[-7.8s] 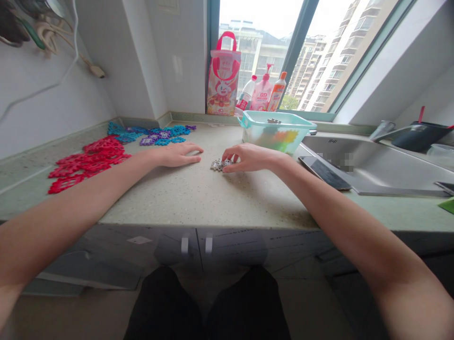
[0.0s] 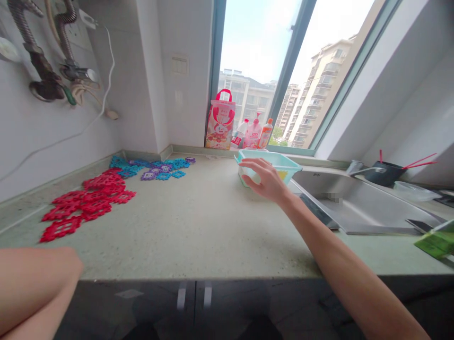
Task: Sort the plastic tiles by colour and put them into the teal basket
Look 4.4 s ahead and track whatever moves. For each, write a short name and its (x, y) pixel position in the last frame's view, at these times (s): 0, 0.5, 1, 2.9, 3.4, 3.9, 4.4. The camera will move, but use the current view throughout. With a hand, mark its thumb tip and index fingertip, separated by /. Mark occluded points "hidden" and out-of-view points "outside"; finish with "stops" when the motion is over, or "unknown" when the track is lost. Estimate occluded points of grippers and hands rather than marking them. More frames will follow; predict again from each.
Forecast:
pile of red plastic tiles: (89, 201) (89, 201) (89, 201) (203, 197) stops
right hand: (244, 175)/(238, 167) (233, 188)/(226, 184) (222, 203)/(214, 196) (223, 199)/(216, 188) (224, 198)/(218, 185) (220, 194)/(215, 181) (209, 185)/(208, 183)

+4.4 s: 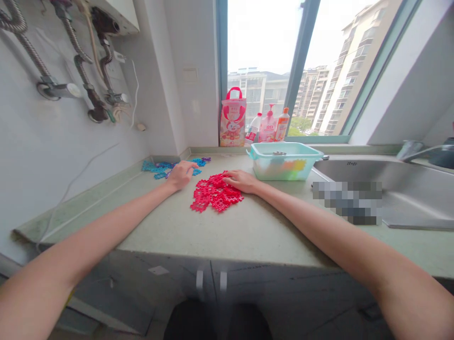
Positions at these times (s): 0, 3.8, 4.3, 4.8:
lime green plastic tile: hidden (324, 206) (323, 162) hidden
left hand: (192, 169)/(199, 169) (311, 207)/(324, 200) (321, 166)/(318, 161) (300, 117)/(286, 137)

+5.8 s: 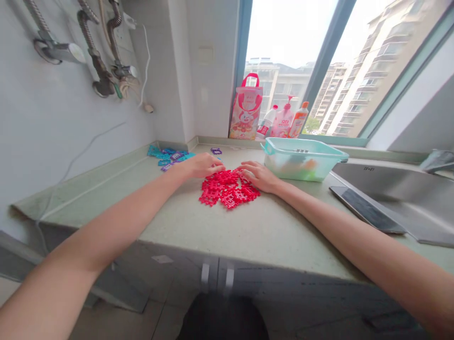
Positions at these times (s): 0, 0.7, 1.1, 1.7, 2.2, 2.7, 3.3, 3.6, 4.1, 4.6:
red square plastic tile: hidden (221, 176) (220, 175) (219, 166) (220, 156) (221, 157) (224, 154) (229, 161) (230, 164) (231, 165)
red plastic tile: hidden hidden hidden hidden (247, 176) (250, 177) (250, 175) (246, 160) (245, 163) (244, 167)
left hand: (223, 171)/(221, 174) (225, 183)/(226, 174) (222, 181)/(224, 175) (217, 170)/(215, 171) (222, 157)/(220, 155) (229, 160)/(225, 155) (229, 156)/(225, 156) (232, 162)/(226, 164) (233, 163)/(227, 165) (233, 167)/(227, 170)
right hand: (241, 173)/(234, 171) (242, 177)/(242, 176) (246, 177)/(241, 177) (242, 178)/(245, 179) (241, 183)/(241, 178) (243, 178)/(238, 175) (246, 179)/(236, 170) (244, 161)/(244, 157) (240, 161)/(241, 159) (237, 168)/(240, 169)

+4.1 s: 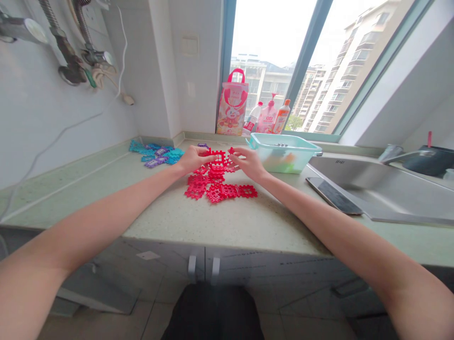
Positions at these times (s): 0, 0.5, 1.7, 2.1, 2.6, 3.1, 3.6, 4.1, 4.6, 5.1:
red square plastic tile: (217, 159) (218, 160) (218, 161) (215, 159) (213, 161) (211, 161) (210, 157) (219, 154) (221, 156) (223, 132)
red plastic tile: (231, 158) (230, 162) (230, 162) (228, 160) (225, 159) (224, 159) (226, 160) (232, 159) (235, 159) (240, 139)
left hand: (219, 158)/(214, 160) (220, 161)/(214, 165) (222, 163)/(215, 166) (220, 161)/(215, 162) (218, 159)/(215, 159) (220, 160)/(215, 160) (219, 145)/(216, 158) (218, 150)/(216, 152) (221, 160)/(216, 160) (212, 153)/(210, 148)
right hand: (225, 155)/(227, 154) (224, 163)/(226, 164) (225, 160)/(227, 162) (229, 159)/(226, 161) (232, 160)/(225, 162) (232, 159)/(225, 161) (226, 160)/(223, 161) (224, 155)/(226, 160) (227, 156)/(231, 162) (238, 137)/(239, 142)

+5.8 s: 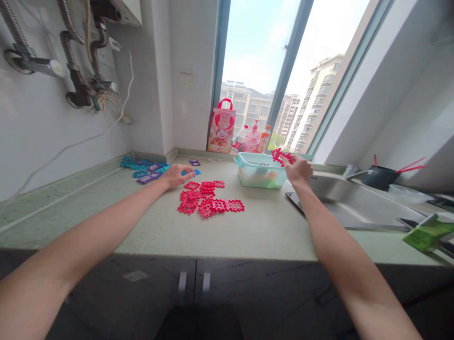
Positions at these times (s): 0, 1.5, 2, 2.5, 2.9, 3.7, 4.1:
red square plastic tile: (236, 206) (234, 205) (227, 203) (218, 202) stops
left hand: (196, 174)/(195, 173) (210, 192)/(207, 188) (209, 191)/(206, 189) (209, 191)/(205, 189) (209, 188)/(206, 185) (209, 194)/(208, 187) (210, 194)/(208, 187)
right hand: (285, 158)/(288, 158) (241, 213)/(228, 199) unknown

